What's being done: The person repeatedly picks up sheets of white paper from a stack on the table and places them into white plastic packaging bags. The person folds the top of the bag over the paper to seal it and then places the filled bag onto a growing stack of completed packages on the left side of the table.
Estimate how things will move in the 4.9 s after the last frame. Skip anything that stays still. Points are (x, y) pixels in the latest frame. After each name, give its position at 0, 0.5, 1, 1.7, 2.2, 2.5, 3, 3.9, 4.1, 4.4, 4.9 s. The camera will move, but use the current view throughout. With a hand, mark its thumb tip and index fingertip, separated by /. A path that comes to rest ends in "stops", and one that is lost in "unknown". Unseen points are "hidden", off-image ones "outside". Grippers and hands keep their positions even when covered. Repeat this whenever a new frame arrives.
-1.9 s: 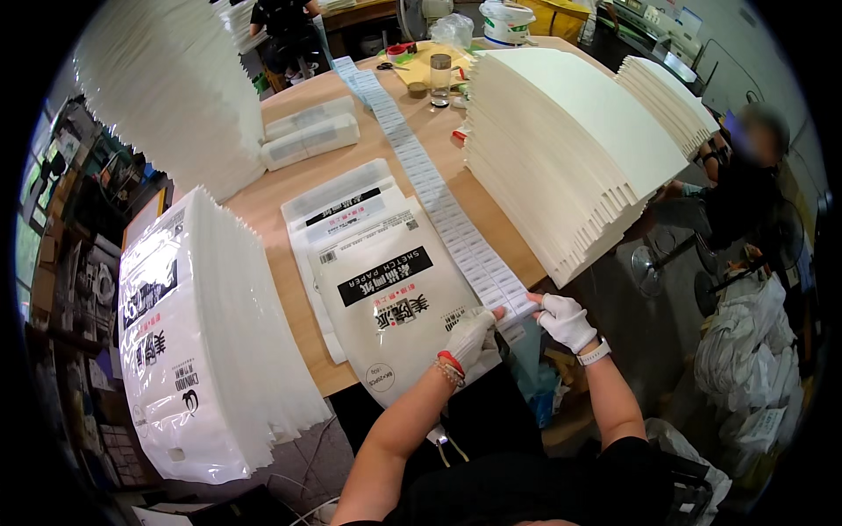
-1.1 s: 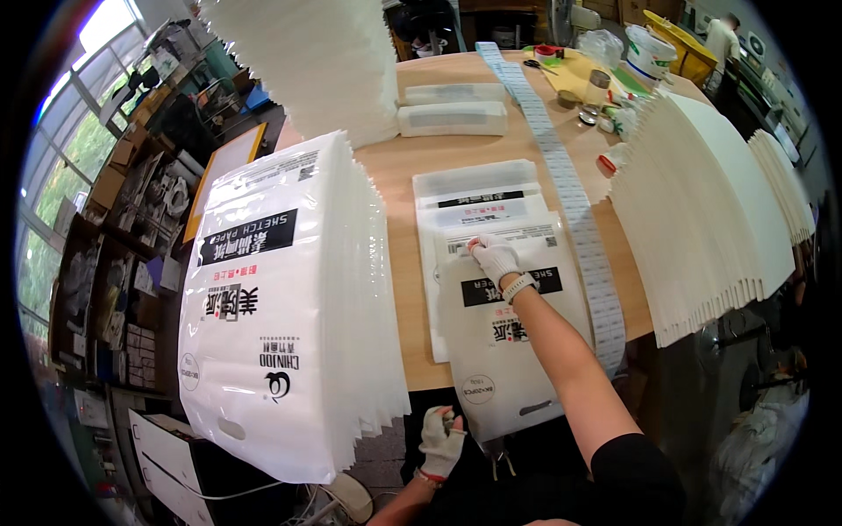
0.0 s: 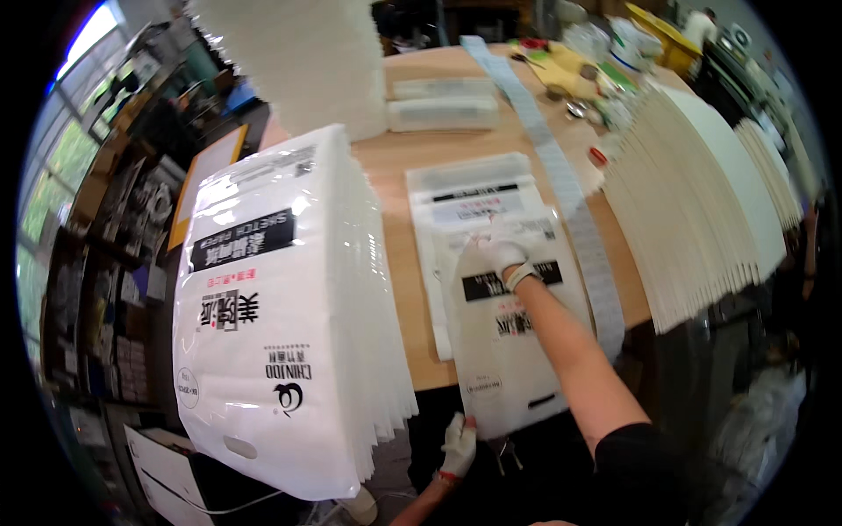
white printed plastic bag: (507, 323) (513, 319) (520, 317) (244, 301) (239, 311) stops
white printed plastic bag: (471, 191) (471, 191) (471, 191) (471, 191) (471, 191) (471, 191) (471, 191) (487, 242) (485, 253) (492, 252) (539, 214)
bundle of white paper sheets: (724, 171) (724, 171) (724, 171) (724, 171) (728, 167) (720, 156) (684, 294) (617, 312) (591, 307) (570, 348) (567, 319)
left hand: (470, 416)/(469, 418) (456, 407)/(449, 399) (497, 396)/(493, 383) (184, 400)/(192, 377) (423, 422)/(421, 413) (568, 387)/(565, 378) (664, 389)/(672, 332) (500, 276)/(492, 270) (516, 295)/(511, 292) (526, 228)/(527, 227) (596, 332)/(603, 300)
right hand: (478, 233)/(486, 219) (587, 390)/(592, 386) (572, 355)/(558, 348) (329, 390)/(346, 400) (753, 268)/(757, 251) (767, 238)/(765, 237) (748, 343)/(737, 347) (627, 382)/(635, 366) (615, 381)/(624, 365) (598, 387)/(606, 377) (573, 326)/(579, 310)

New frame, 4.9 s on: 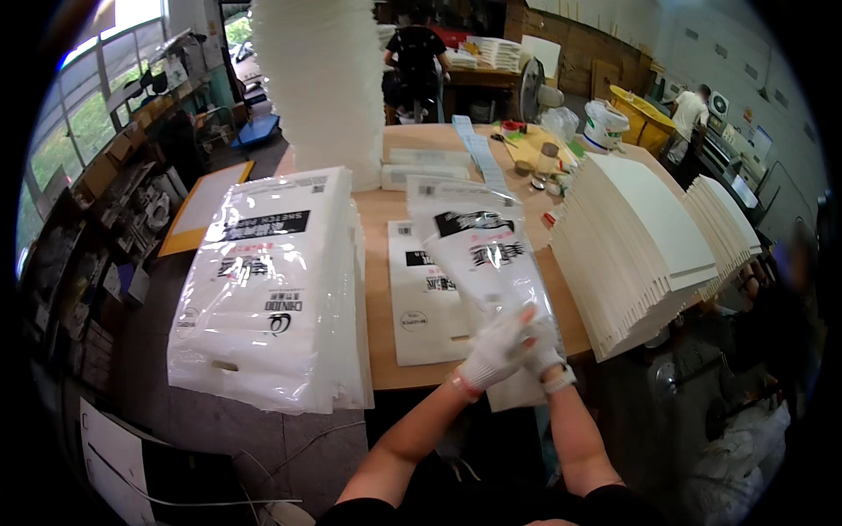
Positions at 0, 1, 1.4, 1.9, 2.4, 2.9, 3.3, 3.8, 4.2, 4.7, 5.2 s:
white printed plastic bag: (487, 256) (462, 329) (458, 341) (452, 348) (452, 348) (452, 348) (452, 348) (451, 347) (449, 338) (315, 277) (250, 278)
long strip of sticker labels: (487, 164) (487, 164) (487, 164) (487, 164) (525, 252) (507, 228) stops
small white sticker label: hidden hidden hidden hidden (563, 387) (452, 303) (409, 280) (409, 280) (403, 269) hidden hidden
left hand: (526, 342)/(529, 313) (466, 407)/(463, 401) (415, 423)/(409, 421) (503, 413)/(501, 402) (556, 385)/(557, 385) (475, 404)/(469, 389) (394, 438)/(385, 430) (413, 429)/(403, 428) (420, 399)/(421, 396) (203, 395)/(213, 363) (193, 394)/(200, 385)
right hand: (513, 350)/(520, 339) (478, 406)/(476, 387) (501, 428)/(505, 407) (554, 388)/(563, 375) (571, 394)/(570, 389) (461, 297)/(458, 298) (416, 272)/(416, 276) (413, 278)/(416, 278) (471, 293)/(476, 289) (426, 312)/(414, 294) (409, 309)/(396, 307)

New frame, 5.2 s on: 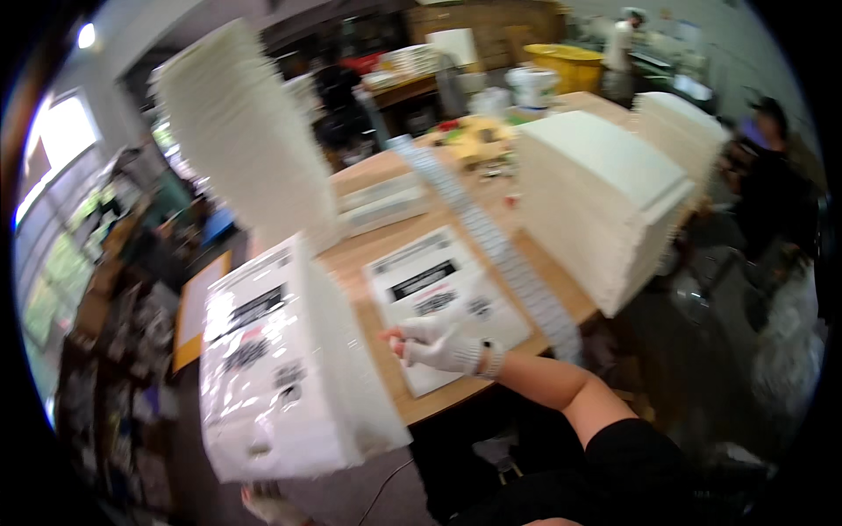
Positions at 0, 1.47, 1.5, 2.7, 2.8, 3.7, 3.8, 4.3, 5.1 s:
white printed plastic bag: (441, 300) (441, 300) (441, 300) (445, 274) (464, 269) (477, 342) (482, 344) (475, 345) (476, 353)
bundle of white paper sheets: (608, 155) (579, 286) (579, 288) (514, 342) (537, 351) hidden hidden hidden hidden
long strip of sticker labels: (476, 226) (476, 226) (476, 226) (476, 226) (476, 226) (476, 226) (476, 226) (476, 226) (497, 250)
left hand: (247, 484)/(251, 475) (526, 362)/(512, 345) (504, 352)/(489, 342) (467, 360)/(449, 343) (488, 359)/(470, 340) (522, 400)/(523, 396) (523, 409)/(526, 405) (467, 443)/(458, 440) (564, 327)/(566, 334)
right hand: (401, 347)/(389, 349) (586, 349)/(590, 330) (587, 348)/(587, 331) (486, 286)/(488, 277) (505, 276)/(507, 266) (522, 394)/(516, 389) (525, 399)/(519, 396) (558, 423)/(553, 409) (594, 332)/(588, 329)

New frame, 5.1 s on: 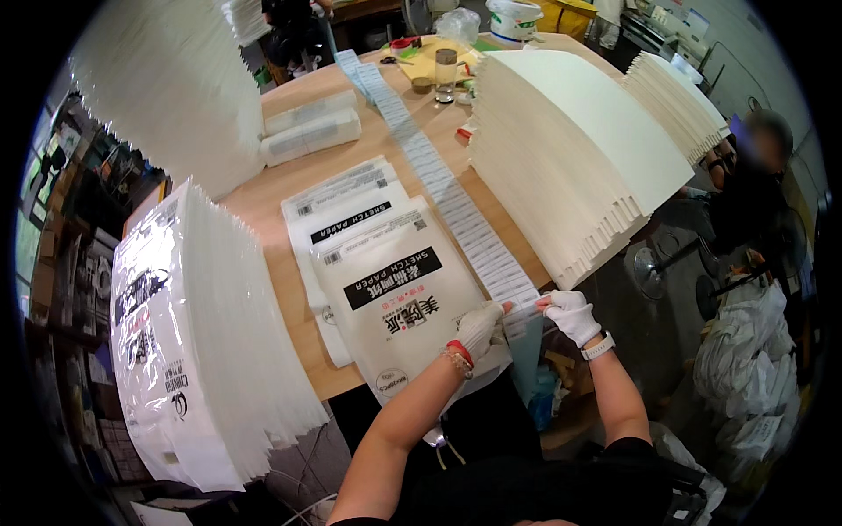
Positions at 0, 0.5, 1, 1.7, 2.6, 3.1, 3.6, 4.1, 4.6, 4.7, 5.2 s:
white printed plastic bag: (405, 305) (405, 305) (405, 305) (403, 320) (428, 329) (432, 323) (425, 338) (138, 370) (146, 360) stops
bundle of white paper sheets: (605, 116) (605, 116) (605, 116) (605, 116) (605, 116) (605, 116) (605, 116) (605, 116) (605, 116) (591, 103) (573, 226)
long strip of sticker labels: (441, 187) (417, 173) stops
small white sticker label: (529, 306) (389, 259) (341, 257) (339, 260) hidden hidden hidden hidden hidden hidden hidden
left hand: (510, 300)/(511, 307) (500, 429)/(508, 419) (398, 426)/(389, 422) (410, 416)/(409, 419) (394, 409)/(403, 416) (401, 404)/(409, 405) (394, 421)/(396, 405) (129, 447)/(135, 432) (323, 446)/(323, 439) (356, 427)/(354, 422) (554, 303)/(560, 291)
right hand: (545, 308)/(538, 303) (398, 252)/(396, 255) (345, 252)/(346, 254) (340, 256)/(346, 256) (516, 380)/(522, 341) (527, 353)/(528, 336) (484, 356)/(490, 324) (191, 389)/(186, 375) (612, 209)/(608, 185) (639, 201)/(636, 171) (628, 328)/(622, 321)

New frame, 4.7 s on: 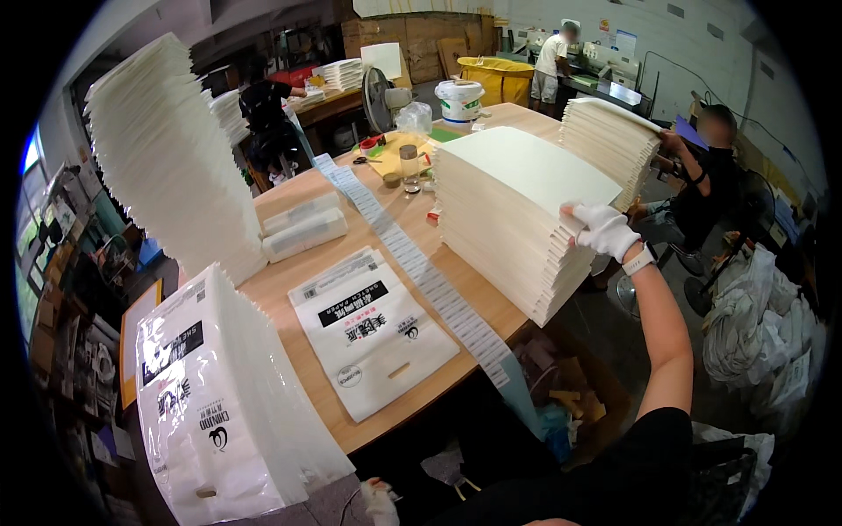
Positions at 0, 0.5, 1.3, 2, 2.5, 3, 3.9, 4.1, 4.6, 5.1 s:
white printed plastic bag: (371, 333) (371, 333) (367, 335) (364, 332) (355, 327) (343, 289) (381, 308) (402, 307) (419, 358) (412, 376)
bundle of white paper sheets: (530, 164) (528, 263) (505, 316) (474, 361) (456, 376) (417, 338) (452, 356) hidden hidden hidden
left hand: (382, 482)/(379, 479) (520, 314)/(527, 310) (407, 369)/(395, 368) (413, 355)/(416, 354) (386, 309)/(389, 305) (375, 339)/(354, 319) (407, 394)/(406, 394) (431, 405)/(431, 406) (451, 440)/(454, 439) (423, 475)/(407, 465)
right hand: (578, 228)/(569, 206) (580, 314)/(574, 311) (519, 368)/(521, 352) (508, 395)/(519, 384) (488, 400)/(494, 386) (411, 338)/(414, 325) (395, 325)/(398, 310) (407, 329)/(409, 315) (461, 410)/(457, 398) (515, 390)/(518, 391)

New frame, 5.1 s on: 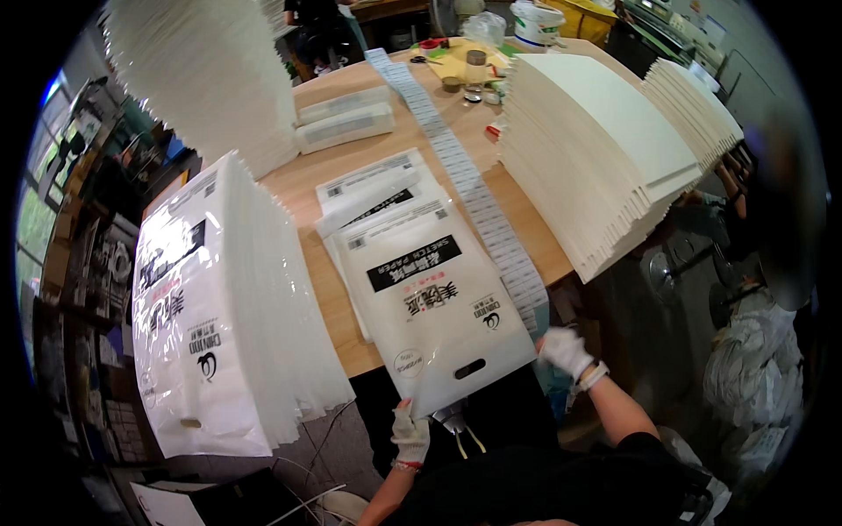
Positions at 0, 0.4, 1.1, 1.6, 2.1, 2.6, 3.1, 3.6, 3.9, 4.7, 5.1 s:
white printed plastic bag: (434, 300) (432, 305) (432, 305) (432, 305) (432, 305) (429, 306) (400, 310) (158, 327) stops
bundle of white paper sheets: (616, 112) (616, 112) (616, 112) (616, 112) (616, 112) (616, 112) (616, 112) (616, 112) (616, 112) (591, 211) (600, 242)
long strip of sticker labels: (463, 174) (471, 181) (448, 155) stops
small white sticker label: hidden (539, 288) (438, 253) (366, 248) (366, 248) (365, 244) hidden hidden hidden hidden hidden
left hand: (422, 412)/(408, 398) (480, 351)/(479, 345) (493, 347)/(487, 335) (404, 423)/(398, 420) (416, 415)/(407, 411) (423, 406)/(424, 409) (385, 430)/(374, 420) (157, 416)/(157, 406) (290, 446)/(296, 445) (581, 277)/(583, 264) (551, 380)/(551, 324)
right hand: (538, 343)/(541, 345) (547, 291)/(547, 288) (451, 245)/(447, 246) (372, 241)/(373, 243) (370, 239)/(372, 241) (378, 236)/(390, 222) (467, 327)/(464, 309) (225, 313)/(224, 305) (497, 244)/(492, 239) (636, 306)/(646, 290) (566, 334)/(571, 308)

